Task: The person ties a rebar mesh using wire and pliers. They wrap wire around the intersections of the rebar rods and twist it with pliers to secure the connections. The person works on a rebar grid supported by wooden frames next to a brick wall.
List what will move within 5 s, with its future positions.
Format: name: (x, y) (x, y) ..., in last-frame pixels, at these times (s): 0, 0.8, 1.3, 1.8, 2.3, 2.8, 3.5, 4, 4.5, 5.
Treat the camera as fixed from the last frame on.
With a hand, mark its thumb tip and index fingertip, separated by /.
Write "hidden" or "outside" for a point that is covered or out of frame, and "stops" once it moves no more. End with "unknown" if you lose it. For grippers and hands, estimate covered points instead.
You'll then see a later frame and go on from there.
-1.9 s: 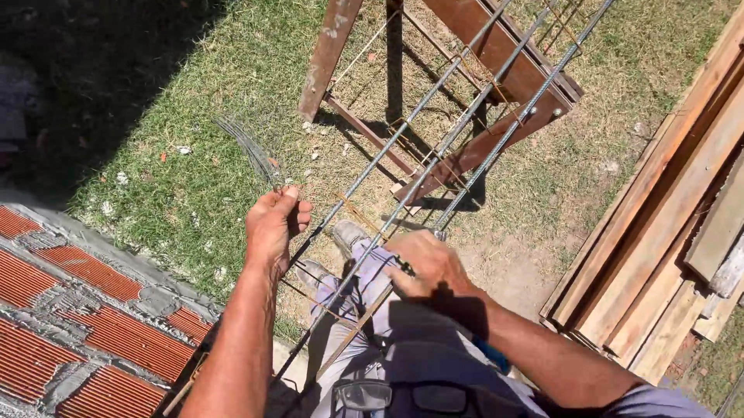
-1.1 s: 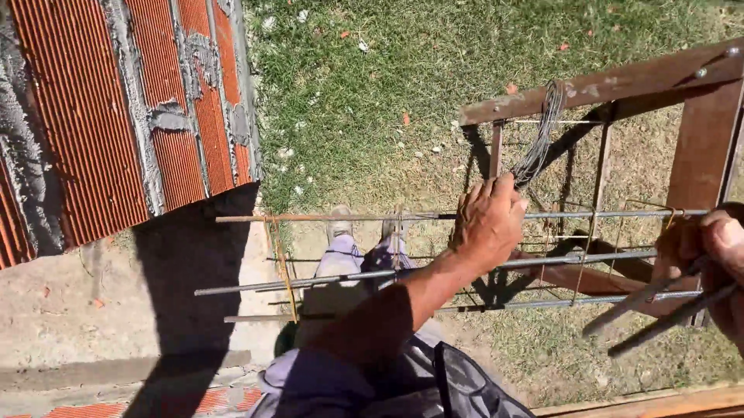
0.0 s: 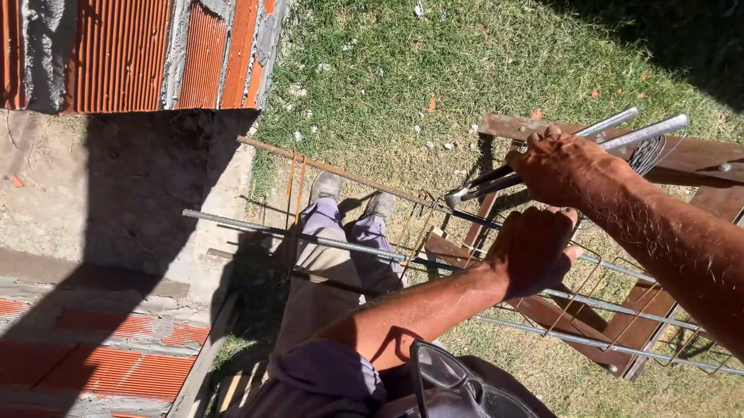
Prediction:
long steel pliers: (546, 160) (534, 164) (534, 186) (530, 210) (539, 213) (540, 217) (566, 213) (555, 206) (528, 200) (540, 199)
bundle of tie wire: (616, 180) (592, 207) (575, 217) (568, 220) (562, 223) (575, 232) (608, 232) (571, 223) (571, 210) (616, 165)
left hand: (574, 252)/(567, 228) (566, 238)/(570, 214) (526, 222)/(526, 216) (522, 232)/(521, 205) (518, 208)/(527, 206) (520, 216)/(527, 208) (561, 222)/(561, 200) (537, 216)/(540, 203) (544, 208)/(558, 192) (559, 190)/(551, 202)
right hand: (533, 174)/(549, 176) (553, 153)/(564, 151) (537, 200)/(598, 189) (533, 222)/(563, 222) (582, 260)/(580, 227) (563, 238)/(578, 235) (643, 265)/(642, 222) (604, 208)/(590, 173) (599, 202)/(598, 190) (610, 203)/(609, 198)

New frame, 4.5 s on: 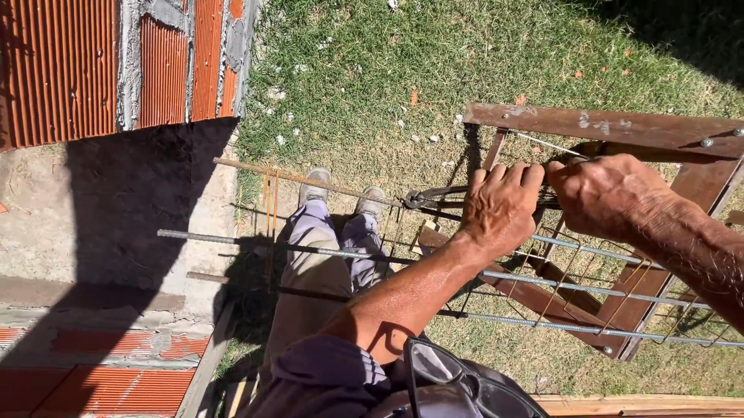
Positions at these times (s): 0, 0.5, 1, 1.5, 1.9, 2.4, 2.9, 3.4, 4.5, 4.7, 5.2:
long steel pliers: (506, 192) (517, 190) (526, 162) (513, 154) (506, 116) (540, 147) (476, 166) (577, 228) (597, 292) (603, 302) (579, 310)
bundle of tie wire: (546, 200) (586, 152) (640, 87) (634, 78) (614, 35) (571, 134) (494, 268) (466, 324) (500, 380) (500, 400) (470, 370)
rusty rectangular rebar stirrup: (393, 232) (393, 232) (393, 232) (393, 232) (393, 232) (393, 232) (393, 232) (393, 232) (497, 262) (503, 272) (505, 288)
left hand: (520, 199)/(533, 182) (535, 179)/(528, 192) (558, 200)/(542, 190) (487, 154)/(499, 117) (535, 136)/(519, 130) (544, 173)/(534, 122) (508, 226)/(489, 221) (528, 299)/(509, 293) (542, 337)/(534, 316) (541, 359)/(547, 329) (543, 313)/(522, 326)
right hand: (577, 189)/(575, 176) (586, 190)/(586, 184) (573, 139)/(564, 128) (629, 130)/(608, 84) (529, 99)/(513, 82) (595, 184)/(594, 178) (486, 258)/(513, 233) (550, 302)/(531, 322) (548, 357)/(536, 319) (556, 344)/(547, 308) (543, 343)/(569, 333)

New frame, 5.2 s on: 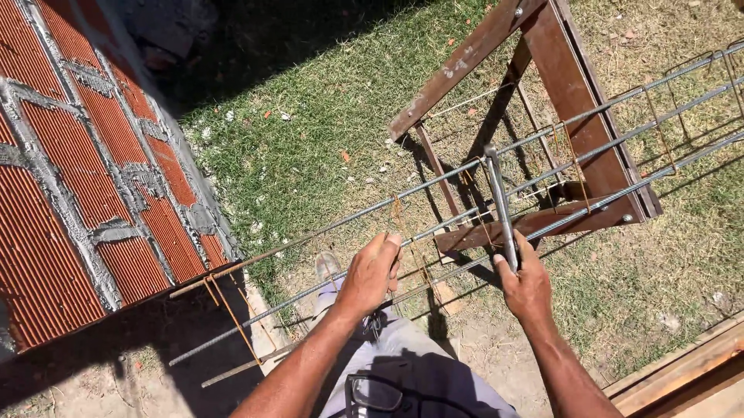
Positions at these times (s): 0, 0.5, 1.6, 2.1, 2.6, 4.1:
long steel pliers: (501, 209) (483, 203) (491, 218) stops
bundle of tie wire: (374, 316) (296, 342) hidden hidden hidden hidden
rusty rectangular rebar stirrup: (234, 319) (234, 319) (237, 314) (239, 310) (251, 303) (249, 309)
rusty rectangular rebar stirrup: (409, 238) (405, 236) (333, 276) stops
left hand: (394, 236)/(404, 256) (404, 275)/(411, 295) (259, 355)/(261, 367) (243, 342)/(241, 336) (249, 339)/(247, 328) (211, 359)/(226, 371)
right hand: (499, 257)/(516, 233) (480, 218)/(463, 213) (283, 262)/(288, 256) (274, 356)/(272, 341) (262, 357)/(266, 348) (253, 360)/(267, 359)

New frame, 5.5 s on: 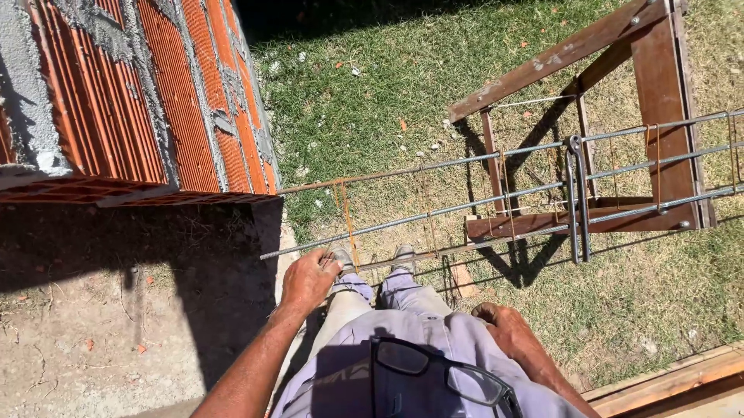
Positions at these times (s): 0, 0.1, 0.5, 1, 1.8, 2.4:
short piece of tie wire: (330, 258) (338, 255) (345, 263) (295, 296) (279, 275) (235, 284)
left hand: (338, 263)/(333, 264) (347, 263)/(337, 262) (353, 268)/(345, 260) (306, 319)/(287, 286) (304, 312)/(288, 287) (267, 327)/(256, 314)
right hand: (480, 321)/(477, 321) (482, 322)/(477, 322) (441, 305)/(443, 270) (402, 301)/(404, 258) (398, 288)/(398, 259) (339, 253)/(344, 255)

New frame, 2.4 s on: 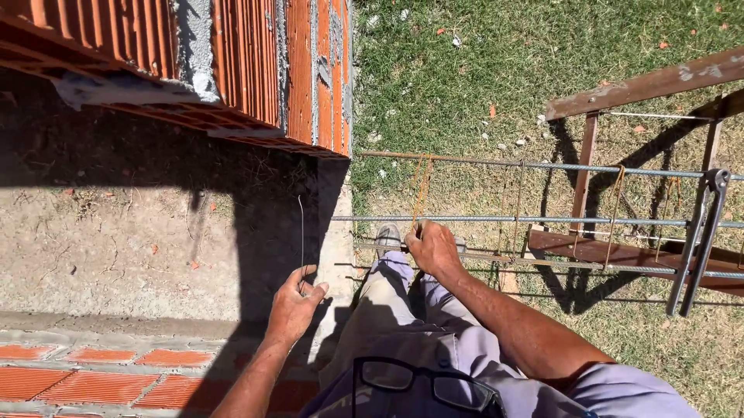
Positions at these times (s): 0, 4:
left hand: (324, 288)/(314, 272) (586, 251)/(550, 238)
right hand: (411, 235)/(414, 238) (608, 300)/(600, 295)

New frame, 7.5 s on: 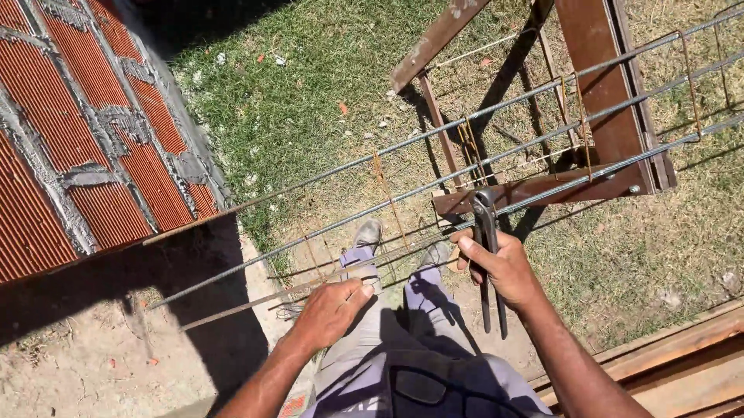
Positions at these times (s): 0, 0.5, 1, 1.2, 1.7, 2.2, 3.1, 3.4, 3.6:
long steel pliers: (489, 258) (451, 248) (439, 245) (439, 243) (454, 253) (451, 249) (447, 260) (450, 255) (455, 256)
short piece of tie wire: (353, 293) (362, 285) (377, 269) (383, 262) (399, 244) (412, 246) stops
left hand: (368, 282)/(361, 300) (359, 294)/(363, 296) (376, 296)/(378, 295) (379, 295)/(382, 291) (394, 269)/(403, 267) (417, 248)/(416, 252) (417, 259)/(409, 273) (417, 256)/(410, 266) (423, 256)/(414, 264)
right hand: (460, 235)/(461, 242) (414, 248)/(430, 241) (407, 246)/(428, 238) (409, 245)/(428, 238) (417, 243)/(430, 235) (413, 241)/(431, 230) (420, 263)/(426, 257) (443, 261)/(440, 251) (443, 259)/(441, 243)

